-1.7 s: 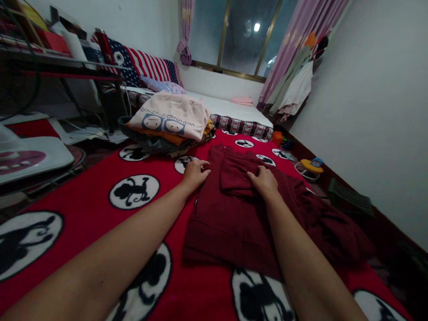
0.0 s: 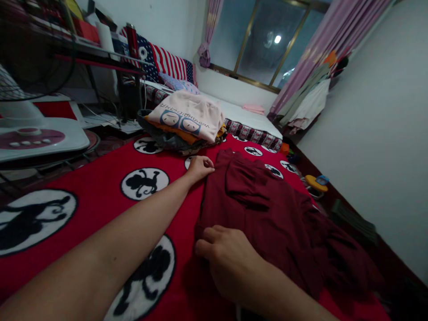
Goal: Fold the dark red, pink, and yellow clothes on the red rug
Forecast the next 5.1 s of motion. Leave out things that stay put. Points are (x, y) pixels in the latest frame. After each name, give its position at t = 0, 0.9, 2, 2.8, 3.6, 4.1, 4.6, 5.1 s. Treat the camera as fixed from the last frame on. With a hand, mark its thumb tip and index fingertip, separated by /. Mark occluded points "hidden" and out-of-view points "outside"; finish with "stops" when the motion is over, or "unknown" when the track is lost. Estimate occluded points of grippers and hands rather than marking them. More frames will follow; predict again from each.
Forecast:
dark red hoodie: (261, 218) (243, 218) (247, 220) (258, 221) (242, 215) stops
left hand: (215, 169)/(214, 168) (221, 155)/(218, 153) (246, 197)/(247, 186) (253, 186)/(256, 171) (251, 188)/(253, 189) (252, 196)/(252, 190) (248, 191)/(256, 191) (254, 193)/(247, 197)
right hand: (214, 255)/(204, 260) (249, 182)/(250, 176) (256, 193)/(259, 183) (417, 207)/(409, 206) (270, 202)/(264, 198) (286, 246)/(269, 237) (314, 227)/(310, 234) (268, 193)/(268, 187)

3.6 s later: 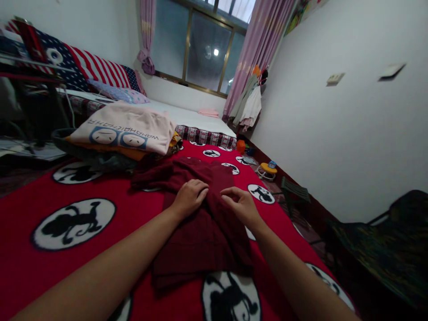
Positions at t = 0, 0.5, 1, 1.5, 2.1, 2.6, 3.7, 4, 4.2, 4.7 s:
dark red hoodie: (204, 218) (203, 221) (205, 219) (206, 219) (206, 218) (208, 220) (195, 213) (197, 212) (204, 215) (208, 230)
left hand: (208, 190)/(211, 190) (211, 197)/(211, 191) (206, 193)/(214, 191) (211, 193)/(207, 199) (211, 170)/(215, 164) (223, 174)/(226, 170) (148, 176)/(152, 168) (184, 198)/(192, 195) (205, 207)/(216, 205) (222, 218)/(225, 219)
right hand: (224, 197)/(220, 195) (242, 232)/(229, 229) (256, 208)/(257, 214) (225, 190)/(224, 184) (224, 188)/(221, 187) (224, 188)/(219, 185) (216, 199)/(212, 190) (229, 257)/(226, 234) (238, 253)/(229, 238) (270, 248)/(263, 253)

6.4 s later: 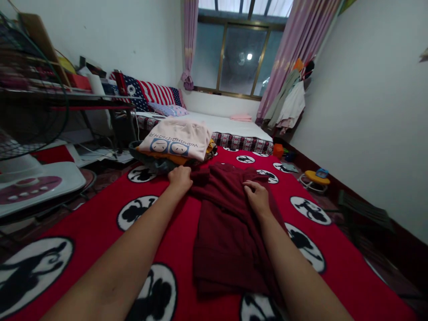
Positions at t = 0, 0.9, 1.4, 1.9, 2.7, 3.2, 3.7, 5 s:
dark red hoodie: (227, 218) (243, 225) (245, 228) (242, 229) (239, 230) (243, 232) (245, 234) (244, 226)
left hand: (189, 181)/(188, 175) (233, 180)/(228, 178) (226, 202)/(230, 202) (227, 181)/(224, 183) (240, 202)/(243, 201) (247, 215)/(258, 212) (245, 209)/(255, 199) (201, 245)/(212, 251)

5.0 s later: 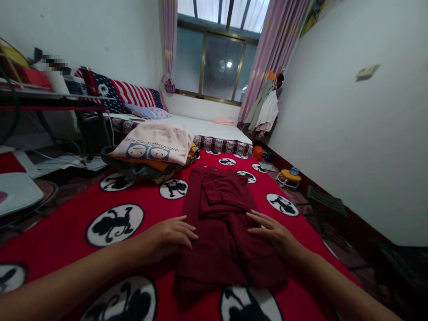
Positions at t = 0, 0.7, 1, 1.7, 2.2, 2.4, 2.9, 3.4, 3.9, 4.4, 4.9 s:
dark red hoodie: (224, 225) (226, 186) (224, 185) stops
left hand: (183, 248)/(194, 252) (222, 177)/(220, 166) (224, 187)/(219, 178) (222, 185)/(218, 177) (197, 184)/(198, 177) (190, 192)/(190, 190) (189, 195)/(190, 195) (180, 185)/(182, 185) (184, 192)/(184, 188) (219, 182)/(217, 177) (201, 175)/(194, 166)
right hand: (260, 234)/(249, 232) (236, 177)/(236, 169) (231, 185)/(230, 179) (232, 186)/(231, 180) (242, 187)/(244, 182) (252, 194)/(253, 191) (251, 203)/(252, 202) (259, 198)/(258, 198) (259, 199)/(258, 197) (238, 201)/(235, 187) (238, 201)/(236, 187)

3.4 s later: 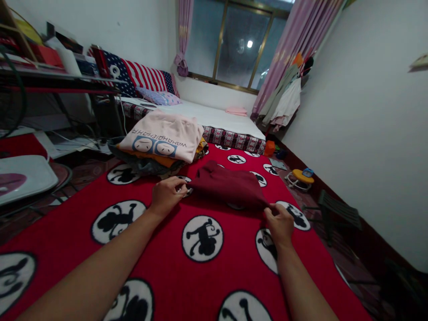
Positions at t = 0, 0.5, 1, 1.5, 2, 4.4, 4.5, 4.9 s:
dark red hoodie: (227, 186) (229, 189) (232, 188) (229, 187) (233, 186) hidden (257, 159) (260, 161)
left hand: (185, 186)/(188, 185) (189, 192)/(189, 187) (226, 184)/(225, 178) (207, 175)/(201, 164) (215, 184)/(220, 177) (219, 192)/(224, 193) stops
right hand: (268, 208)/(267, 207) (268, 209)/(267, 205) (244, 208)/(243, 192) (245, 208)/(244, 193) (248, 204)/(247, 193) unknown

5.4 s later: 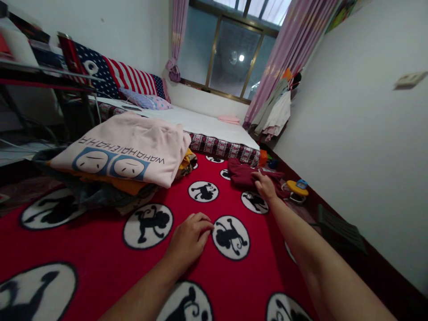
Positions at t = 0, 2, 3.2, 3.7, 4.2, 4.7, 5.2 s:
dark red hoodie: (253, 177) (358, 271) stops
pink printed sweatshirt: (127, 148) hidden (160, 233) (216, 263) (259, 225) (211, 252) (225, 257)
right hand: (258, 181)/(254, 173) (225, 232)/(219, 230) (229, 245)/(229, 222) unknown

